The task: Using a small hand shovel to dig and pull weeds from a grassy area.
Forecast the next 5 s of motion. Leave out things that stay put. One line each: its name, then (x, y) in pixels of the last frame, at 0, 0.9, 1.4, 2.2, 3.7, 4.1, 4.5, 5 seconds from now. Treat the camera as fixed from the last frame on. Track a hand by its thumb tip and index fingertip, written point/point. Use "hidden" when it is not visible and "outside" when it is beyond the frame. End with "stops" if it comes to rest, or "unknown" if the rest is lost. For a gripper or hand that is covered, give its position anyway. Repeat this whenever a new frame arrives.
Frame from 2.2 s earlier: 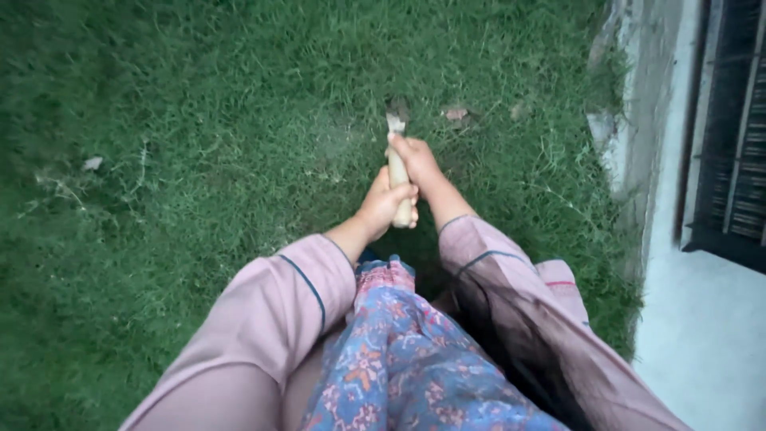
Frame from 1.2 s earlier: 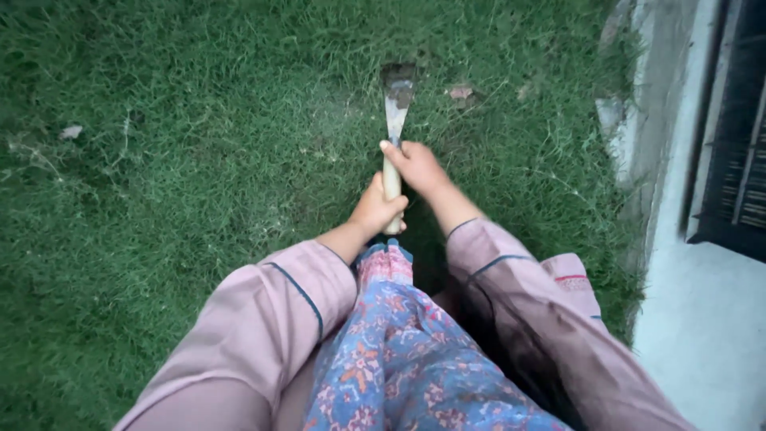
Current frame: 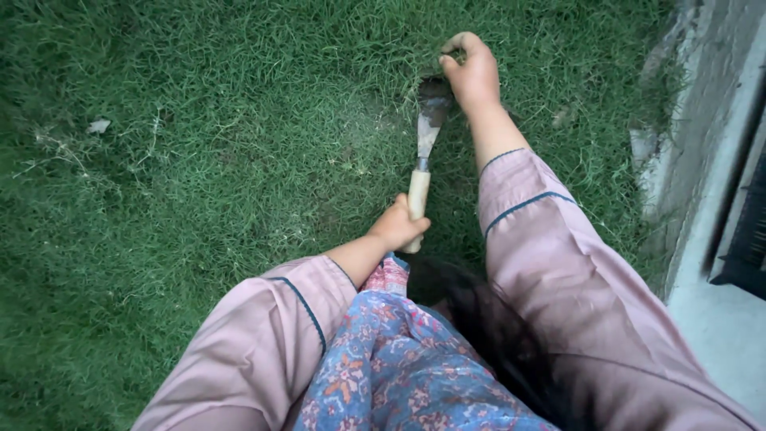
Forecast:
right hand: (443, 59)/(448, 48) (436, 56)/(442, 51) (438, 57)/(444, 50) (440, 85)/(479, 60) (449, 55)/(474, 54) (461, 45)/(485, 45) (445, 53)/(445, 46) (438, 59)/(444, 48)

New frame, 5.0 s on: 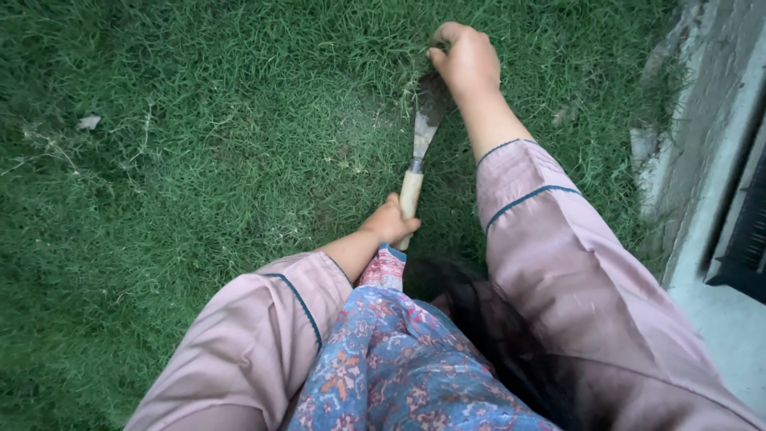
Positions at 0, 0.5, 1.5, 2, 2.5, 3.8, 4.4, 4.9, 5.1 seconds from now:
small hand shovel with wooden handle: (416, 164) (416, 163) (415, 163) (413, 160) (434, 143) (456, 172) (359, 178) (380, 197) (374, 190)
bunch of grassy weeds: (439, 50) (439, 55) (470, 42) (503, 154) hidden (482, 233) (476, 233) (481, 240) (480, 240)
left hand: (418, 223)/(399, 205) (418, 223)/(399, 204) (416, 223)/(397, 204) (417, 220)/(402, 208) (444, 192)/(433, 186) (417, 207)/(412, 184) (346, 232)/(338, 210) (359, 245)/(352, 227) (354, 241)/(349, 225)
right hand: (430, 54)/(436, 43) (433, 51)/(438, 48) (447, 41)/(452, 44) (523, 99)/(515, 104) (460, 129)/(433, 96) (510, 190)/(500, 198) (499, 199)/(494, 192) (506, 208)/(506, 202) (507, 208)/(506, 203)

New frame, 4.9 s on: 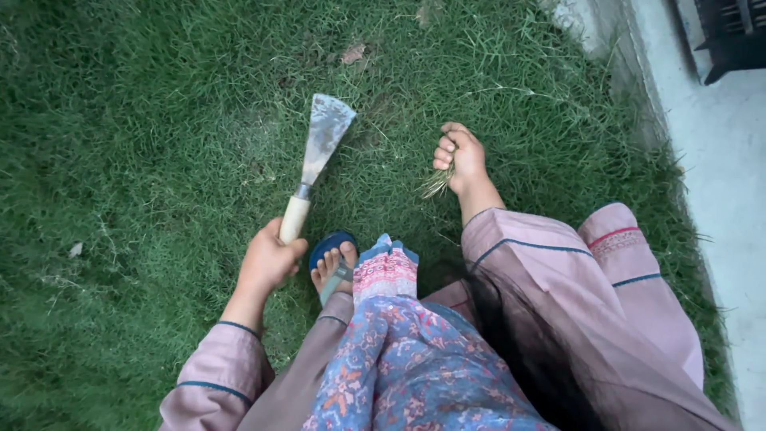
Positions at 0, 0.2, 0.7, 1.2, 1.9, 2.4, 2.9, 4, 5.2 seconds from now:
small hand shovel with wooden handle: (304, 190) (297, 188) (300, 187) (297, 187) (298, 185) (303, 181) (304, 181) (319, 94) (356, 35)
bunch of grassy weeds: (442, 177) (441, 178) (440, 179) (419, 176) (435, 180) (438, 180) (440, 180) hidden hidden
left hand: (304, 242)/(297, 229) (300, 240)/(295, 228) (305, 239)/(302, 230) (304, 241)/(301, 230) (304, 239)/(303, 227) (309, 235)/(306, 224) (310, 234)/(308, 222) (307, 129)/(307, 141) (368, 77)/(367, 88)
right hand: (448, 134)/(445, 128) (449, 133)/(445, 129) (448, 132)/(442, 128) (399, 117)/(405, 133) (438, 119)/(441, 139) (441, 130)/(445, 137) (436, 132)/(442, 136) (448, 116)/(442, 126) (373, 108)/(379, 112)

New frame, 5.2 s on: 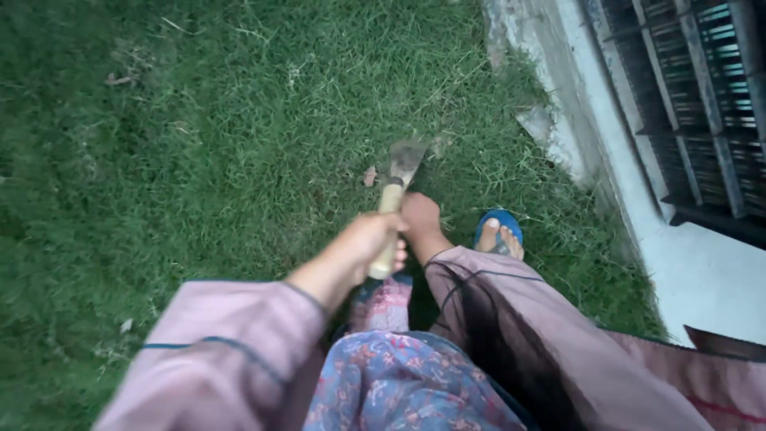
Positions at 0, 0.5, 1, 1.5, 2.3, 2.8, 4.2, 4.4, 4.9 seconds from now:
small hand shovel with wooden handle: (395, 187) (397, 192) (399, 184) (402, 174) (407, 172) (415, 173) (417, 166) stops
left hand: (404, 224)/(401, 227) (413, 228)/(414, 230) (420, 214)/(419, 221) (424, 192)/(423, 196) (428, 186)/(428, 188) (439, 210)/(432, 206) (442, 207)/(437, 205) stops
right hand: (396, 206)/(401, 207) (415, 183)/(409, 192) (388, 181)/(400, 204) (394, 155)/(412, 176) (394, 156)/(404, 173) (410, 173)/(423, 190) (416, 113)/(399, 107) (408, 109)/(397, 101) (417, 86)/(417, 81)

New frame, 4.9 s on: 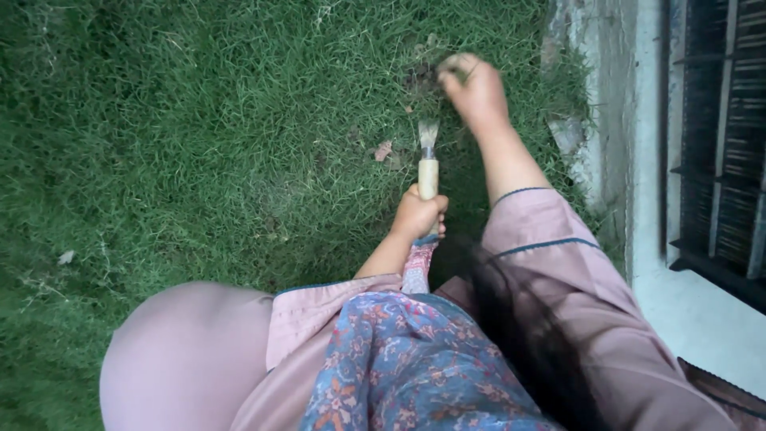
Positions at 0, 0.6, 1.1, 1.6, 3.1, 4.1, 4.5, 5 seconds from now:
small hand shovel with wooden handle: (429, 154) (430, 155) (430, 156) (430, 156) (425, 158) (424, 137) (413, 163) (388, 100)
left hand: (443, 201)/(438, 199) (447, 202)/(441, 201) (446, 203)/(439, 200) (446, 204)/(441, 200) (440, 205)/(432, 199) (445, 179)/(440, 180) (425, 210)/(422, 207) (381, 154)/(377, 160)
right hand: (448, 70)/(449, 65) (429, 98)/(432, 91) (421, 108)/(432, 96) (421, 100)/(431, 99) (418, 107)/(433, 99) (432, 113)/(419, 111) (439, 102)/(422, 103) (498, 70)/(487, 68)

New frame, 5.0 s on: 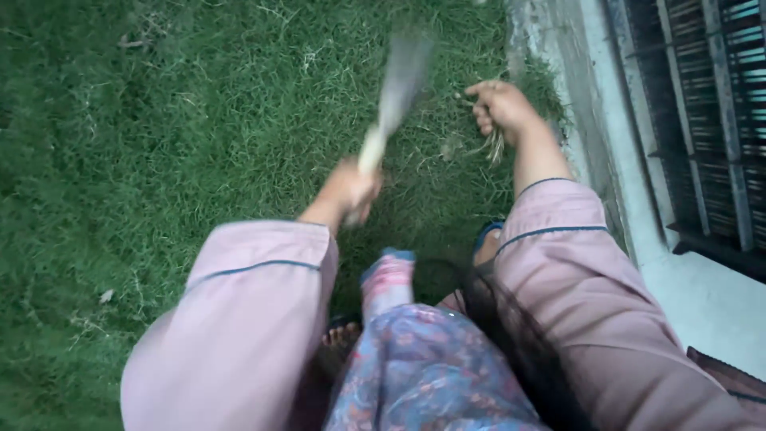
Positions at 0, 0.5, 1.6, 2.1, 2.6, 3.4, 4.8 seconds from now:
small hand shovel with wooden handle: (379, 132) (296, 143) (228, 150) (218, 151) (215, 146) (202, 157) (190, 146)
bunch of grassy weeds: (497, 135) (486, 139) (416, 155) (425, 85) outside (348, 64) (300, 47)
left hand: (378, 179)/(376, 185) (263, 194)/(251, 176) (261, 152)/(271, 157) (244, 161)/(253, 160) (244, 158)/(256, 161) (221, 176)/(230, 171) (191, 175)/(201, 150)
right hand: (478, 94)/(468, 93) (468, 103)/(465, 109) (386, 117)/(397, 114) (376, 62)/(396, 57) outside (283, 44)/(303, 44) (291, 78)/(308, 65)

